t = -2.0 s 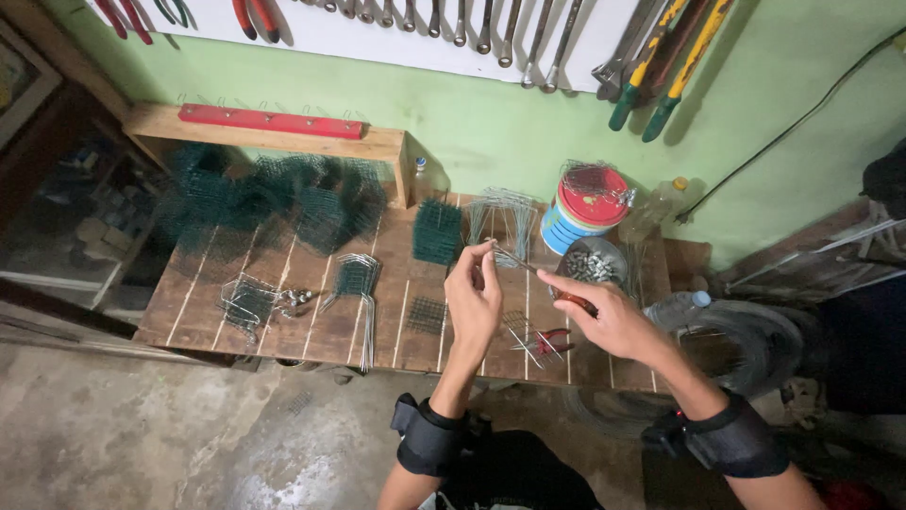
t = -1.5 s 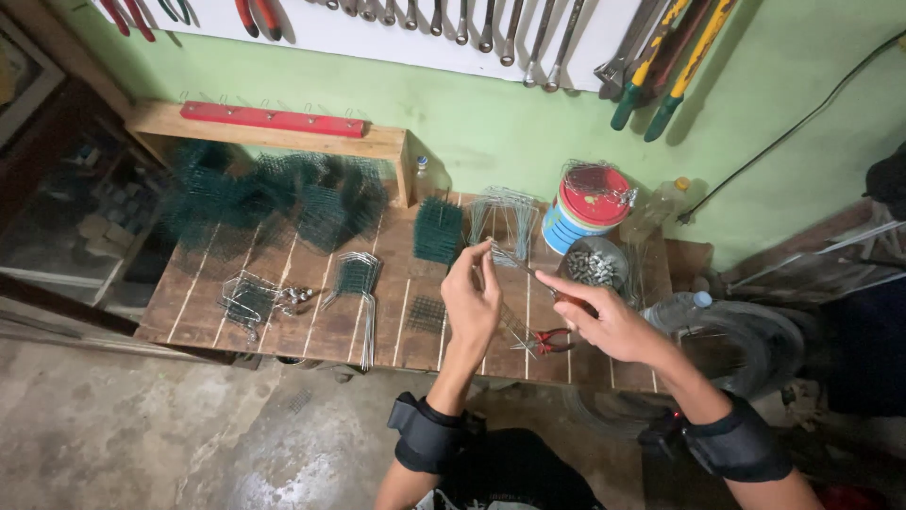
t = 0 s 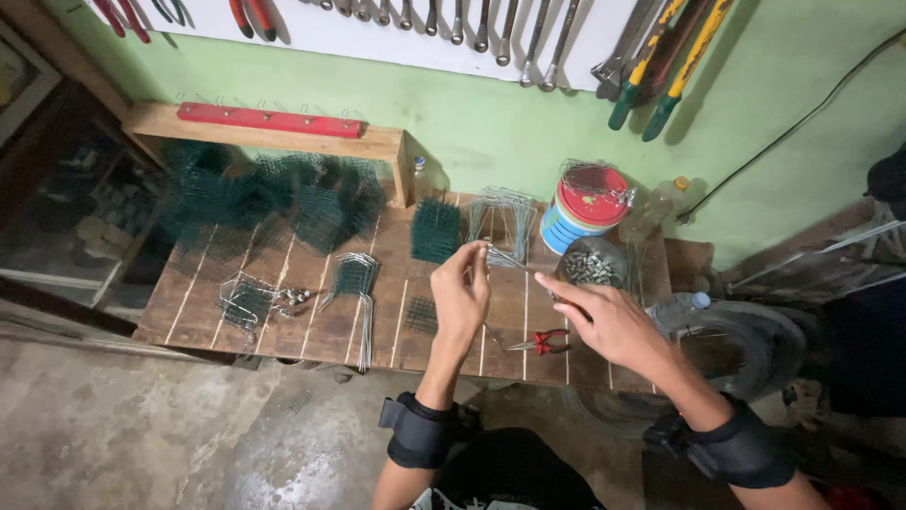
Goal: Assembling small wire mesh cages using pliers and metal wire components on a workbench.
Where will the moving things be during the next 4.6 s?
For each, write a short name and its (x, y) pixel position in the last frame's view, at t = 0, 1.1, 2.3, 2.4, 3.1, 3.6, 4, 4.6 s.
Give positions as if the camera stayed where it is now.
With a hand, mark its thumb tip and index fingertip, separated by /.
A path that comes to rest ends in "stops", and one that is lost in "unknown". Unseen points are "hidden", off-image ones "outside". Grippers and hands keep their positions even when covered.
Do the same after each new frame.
bent wire frame with mesh panel: (491, 312) (483, 303) (498, 343) (497, 350) (454, 370) (461, 368) (501, 343) (530, 320)
left hand: (481, 250)/(482, 243) (477, 250)/(474, 247) (483, 258)/(490, 263) (482, 258)/(490, 265) (489, 277)/(484, 284) (493, 274)/(489, 280) (482, 259)/(488, 269) (474, 249)/(482, 255)
right hand: (560, 310)/(539, 268) (545, 313)/(528, 272) (570, 299)/(558, 269) (572, 299)/(560, 268) (575, 300)/(549, 276) (571, 295)/(549, 266) (568, 296)/(552, 265) (563, 299)/(548, 272)

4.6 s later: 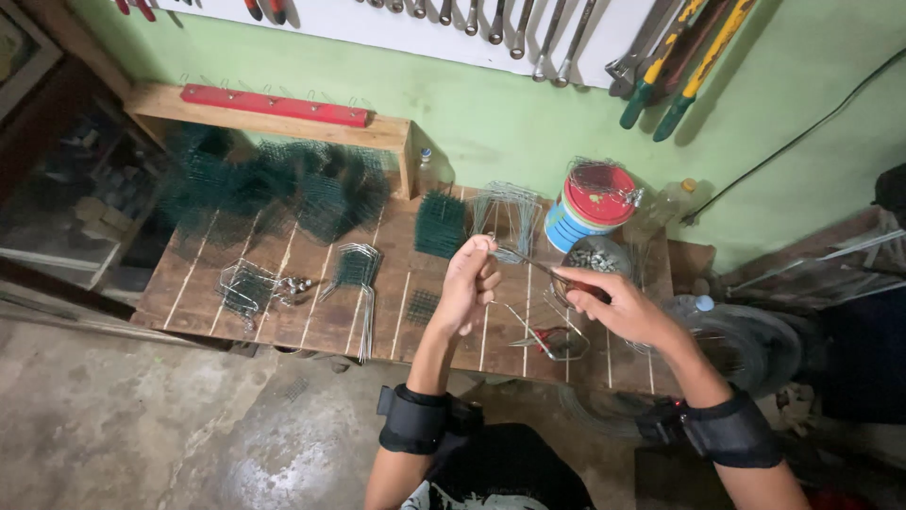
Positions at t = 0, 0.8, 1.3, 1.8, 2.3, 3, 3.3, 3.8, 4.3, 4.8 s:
screwdriver with orange and black handle: (561, 278) (559, 278) (559, 278) (559, 280) (554, 280) (540, 272) (535, 254) (553, 278) (535, 264) (554, 296)
left hand: (484, 244)/(492, 251) (489, 247)/(498, 254) (488, 246)/(496, 254) (493, 250)/(505, 250) (496, 251)/(511, 250) (504, 254)/(512, 259) (510, 247)/(517, 253) (505, 255)/(508, 264) (507, 250)/(510, 260) (493, 260)/(504, 263)
right hand: (571, 297)/(557, 269) (569, 297)/(554, 268) (571, 297)/(553, 273) (571, 302)/(550, 272) (562, 299)/(551, 269) (559, 293)/(539, 258) (561, 286)/(545, 254) (562, 301)/(544, 260) (564, 303)/(543, 263) (552, 324)/(533, 273)

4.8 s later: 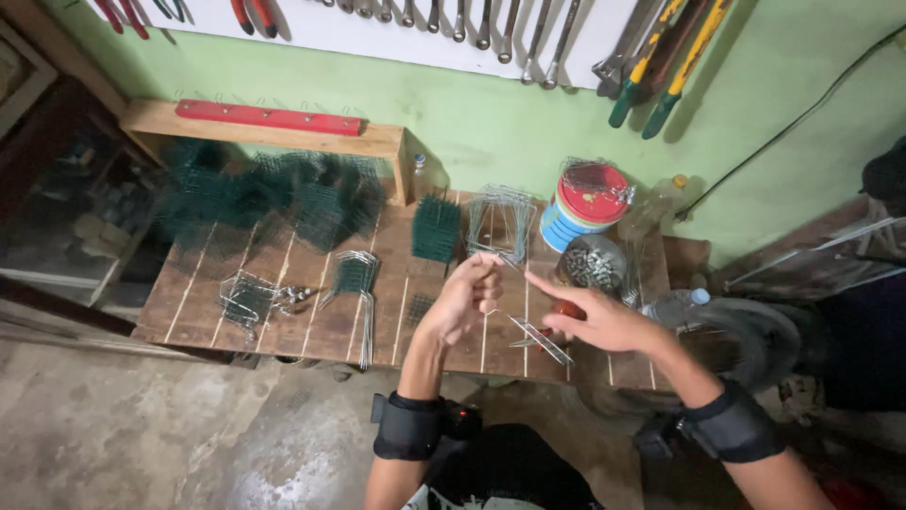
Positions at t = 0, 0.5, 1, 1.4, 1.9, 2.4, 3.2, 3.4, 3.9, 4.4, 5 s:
bent wire frame with mesh panel: (532, 326) (528, 313) (518, 323) (515, 321) (513, 325) stops
screwdriver with orange and black handle: (549, 296) (552, 278) (557, 274) (556, 269) (545, 280) (545, 270) (542, 281) (536, 267) (537, 283) (539, 272) (540, 286)
left hand: (488, 262)/(499, 265) (484, 261)/(491, 252) (483, 270)/(491, 263) (480, 267)/(487, 259) (476, 268)/(485, 261) stops
right hand: (548, 324)/(527, 274) (558, 298)/(540, 258) (567, 293)/(547, 260) (572, 288)/(548, 255) (552, 302)/(532, 263) (558, 292)/(535, 258) (550, 295)/(531, 265) (566, 282)/(528, 263) (547, 304)/(529, 270) (560, 291)/(532, 267) (550, 305)/(537, 274)

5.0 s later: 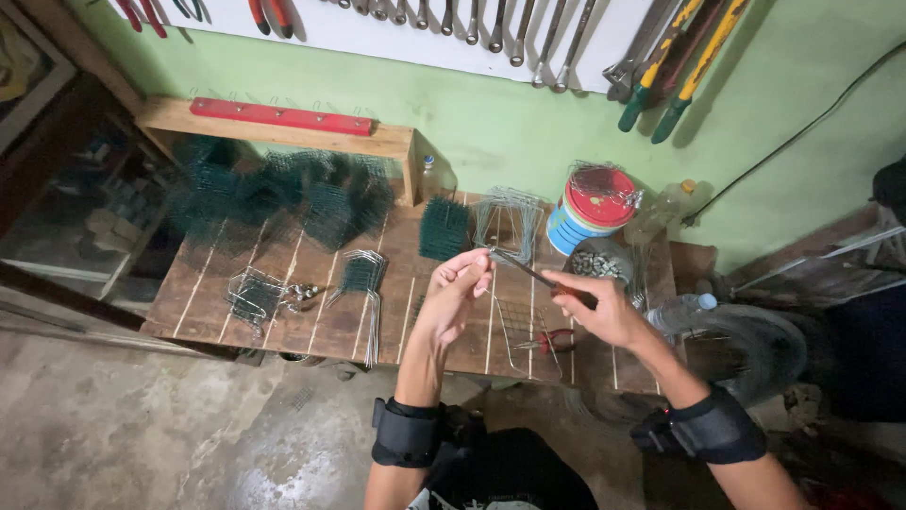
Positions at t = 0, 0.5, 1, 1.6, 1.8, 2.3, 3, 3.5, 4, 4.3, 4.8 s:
bent wire frame with mesh panel: (522, 324) (524, 325) (525, 326) (527, 329) (528, 319) (527, 331) (536, 322) (506, 319) (497, 278) (467, 236) (471, 234)
screwdriver with orange and black handle: (549, 282) (550, 285) (548, 285) (547, 293) (555, 307) (552, 289) (559, 271) (553, 279) (549, 286) (521, 309) (540, 299)
left hand: (482, 261)/(489, 254) (484, 265)/(490, 258) (485, 262)/(496, 261) (480, 270)/(490, 257) (480, 274)/(490, 261) (486, 269)/(496, 258) (490, 261)/(498, 248) (484, 266)/(490, 249) (468, 265)/(466, 249) (472, 275)/(474, 272) (463, 274)/(466, 273)
right hand: (559, 301)/(546, 270) (551, 305)/(543, 270) (553, 309)/(537, 274) (547, 316)/(533, 277) (565, 312)/(535, 288) (560, 312)/(542, 272) (576, 288)/(545, 269) (552, 301)/(544, 270) (551, 308)/(551, 286) (535, 327)/(524, 312) (538, 330)/(537, 323)

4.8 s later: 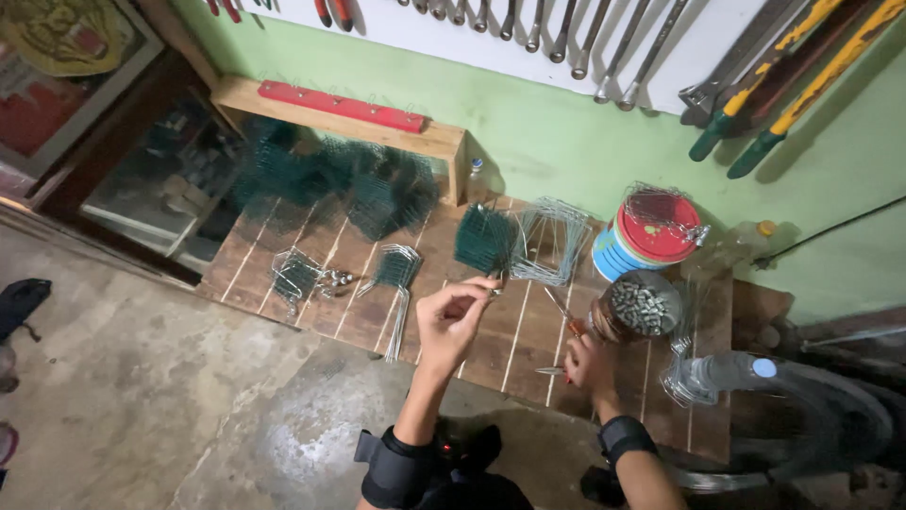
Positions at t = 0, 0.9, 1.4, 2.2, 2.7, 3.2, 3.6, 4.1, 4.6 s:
bent wire frame with mesh panel: (498, 255) (513, 296) (496, 291) (460, 275) (446, 285) (451, 297) (450, 294) (452, 297) (445, 289)
red-handled needle-nose pliers: (559, 373) (564, 369) (440, 303) (223, 293) (180, 281) (168, 283) (118, 276) (118, 268) (122, 256)
left hand: (484, 296)/(486, 296) (494, 274)/(498, 256) (484, 270)/(486, 251) (451, 258)/(450, 244) (441, 257)/(449, 236) (442, 260)/(454, 238) (444, 262)/(454, 242) (446, 264)/(456, 245) (438, 262)/(446, 243)
right hand: (568, 352)/(569, 344) (566, 377)/(572, 367) (538, 301)/(539, 265) (490, 297)/(493, 275) (480, 290)/(487, 267) (467, 287)/(488, 266) (467, 283)/(485, 261) (466, 281)/(485, 266) (456, 278)/(473, 264)

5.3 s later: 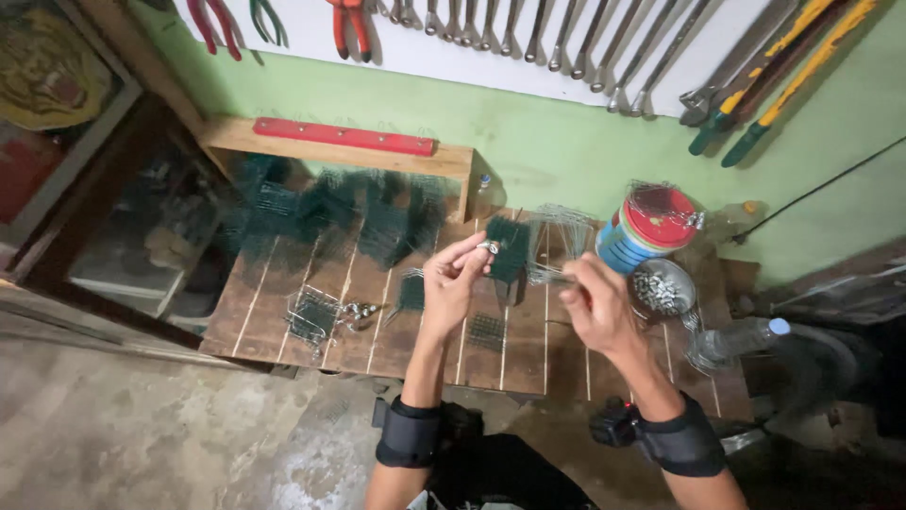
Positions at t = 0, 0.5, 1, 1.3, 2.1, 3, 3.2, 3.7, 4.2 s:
bent wire frame with mesh panel: (507, 269) (513, 283) (509, 277) (505, 278) (511, 289) (511, 316) stops
red-handled needle-nose pliers: (563, 280) (533, 266) (528, 267) (524, 268) (536, 277) (537, 282) (538, 286) (543, 295) (542, 297)
left hand: (483, 255)/(485, 234) (503, 259)/(502, 241) (497, 261)/(496, 246) (496, 264)/(495, 248) (501, 263)/(499, 244) (508, 275)/(515, 259) (509, 276)/(515, 259) (516, 284)/(524, 269) (516, 280)/(522, 264)
right hand: (559, 285)/(568, 274) (532, 274)/(542, 277) (530, 276)/(540, 280) (529, 278)/(533, 283) (530, 283)/(545, 282) (534, 289)/(537, 292) (536, 290)/(550, 305) (545, 295)/(551, 315) (547, 299)/(548, 318)

